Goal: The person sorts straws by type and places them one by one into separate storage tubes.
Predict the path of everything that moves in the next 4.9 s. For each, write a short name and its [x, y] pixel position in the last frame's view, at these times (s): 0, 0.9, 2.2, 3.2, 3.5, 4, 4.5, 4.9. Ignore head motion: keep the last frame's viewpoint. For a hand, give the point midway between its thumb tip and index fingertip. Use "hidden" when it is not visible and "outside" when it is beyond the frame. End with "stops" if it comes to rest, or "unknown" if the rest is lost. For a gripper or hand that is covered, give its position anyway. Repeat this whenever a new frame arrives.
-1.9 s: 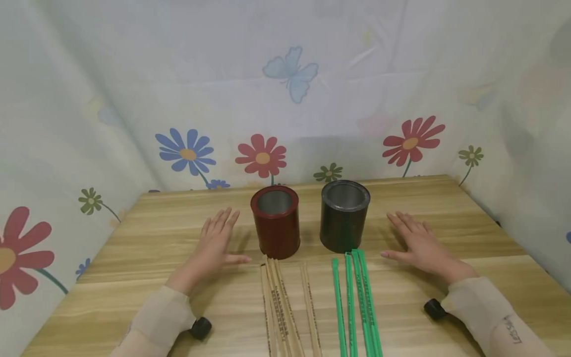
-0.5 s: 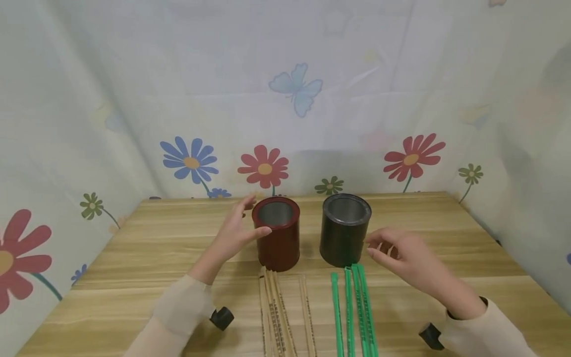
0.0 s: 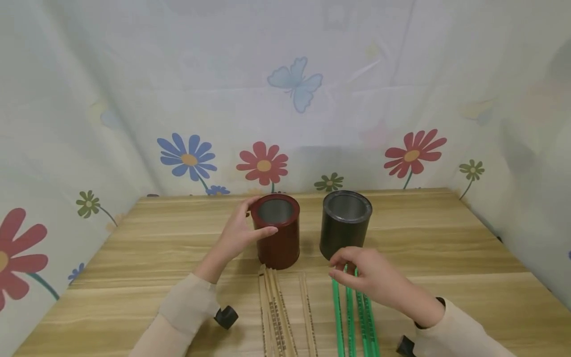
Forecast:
brown paper-wrapped straw: [309, 317] [309, 317] [317, 323] [317, 312] [325, 297] [325, 254] [313, 178] [299, 149]
right hand: [323, 268] [301, 284] [306, 294] [301, 281] [306, 262] [314, 213] [315, 148] [301, 130]

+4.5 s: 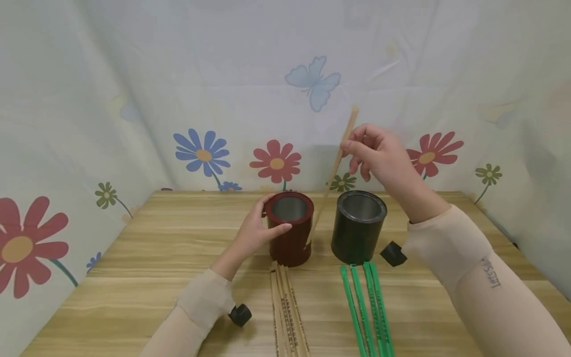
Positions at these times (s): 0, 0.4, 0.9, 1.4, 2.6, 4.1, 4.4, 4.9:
brown paper-wrapped straw: [332, 177] [318, 148] [295, 181] [286, 198] [282, 203] stops
right hand: [335, 146] [322, 129] [294, 164] [282, 186] [280, 214] [292, 299] [295, 300] [298, 301]

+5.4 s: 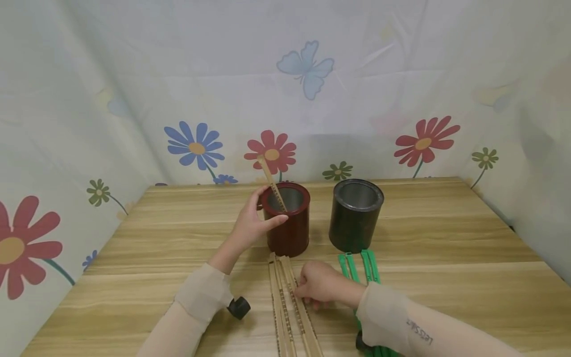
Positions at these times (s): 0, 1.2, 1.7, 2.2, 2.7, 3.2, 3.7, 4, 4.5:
brown paper-wrapped straw: [304, 311] [305, 313] [307, 311] [317, 296] [327, 255] [319, 191] [315, 144] [310, 139] [286, 168]
right hand: [298, 293] [297, 294] [299, 294] [305, 276] [314, 226] [315, 176] [313, 136] [306, 135] [281, 161]

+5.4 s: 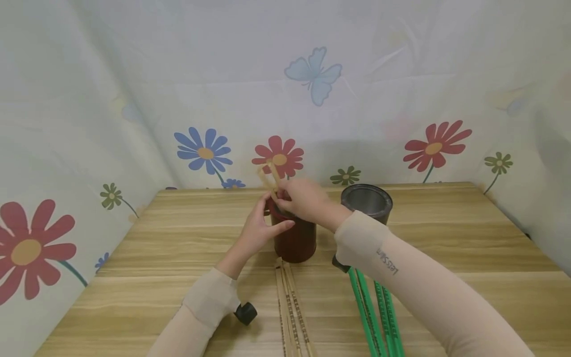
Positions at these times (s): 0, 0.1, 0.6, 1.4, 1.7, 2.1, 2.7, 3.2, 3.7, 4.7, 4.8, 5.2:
brown paper-wrapped straw: [298, 312] [298, 312] [298, 312] [298, 312] [298, 312] [298, 312] [298, 312] [298, 312] [299, 317] [310, 317] [311, 317] [322, 315]
right hand: [274, 201] [273, 202] [276, 192] [291, 193] [294, 211] [290, 241] [287, 271] [290, 287] [293, 292] [295, 291] [296, 290] [302, 285]

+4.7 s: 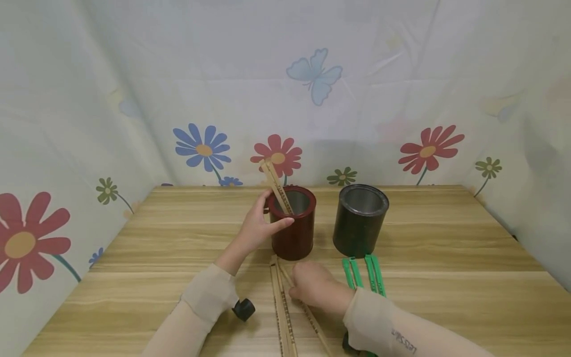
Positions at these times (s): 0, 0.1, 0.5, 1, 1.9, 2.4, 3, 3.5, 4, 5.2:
brown paper-wrapped straw: [308, 312] [309, 312] [320, 310] [336, 301] [316, 215] [306, 157] [297, 169] [288, 195] [285, 199] [285, 200]
right hand: [292, 288] [294, 287] [300, 282] [308, 268] [303, 192] [303, 142] [292, 156] [280, 184] [276, 194] [276, 186]

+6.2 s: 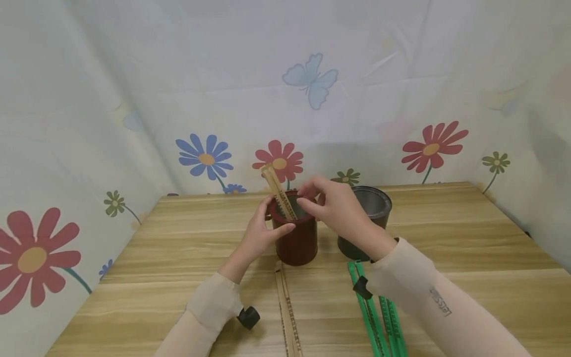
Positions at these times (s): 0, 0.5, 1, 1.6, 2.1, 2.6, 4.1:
brown paper-wrapped straw: [291, 313] [291, 313] [291, 313] [291, 313] [291, 313] [292, 317] [311, 311]
right hand: [294, 198] [288, 239] [284, 270] [283, 291] [287, 293] [288, 298] [299, 294]

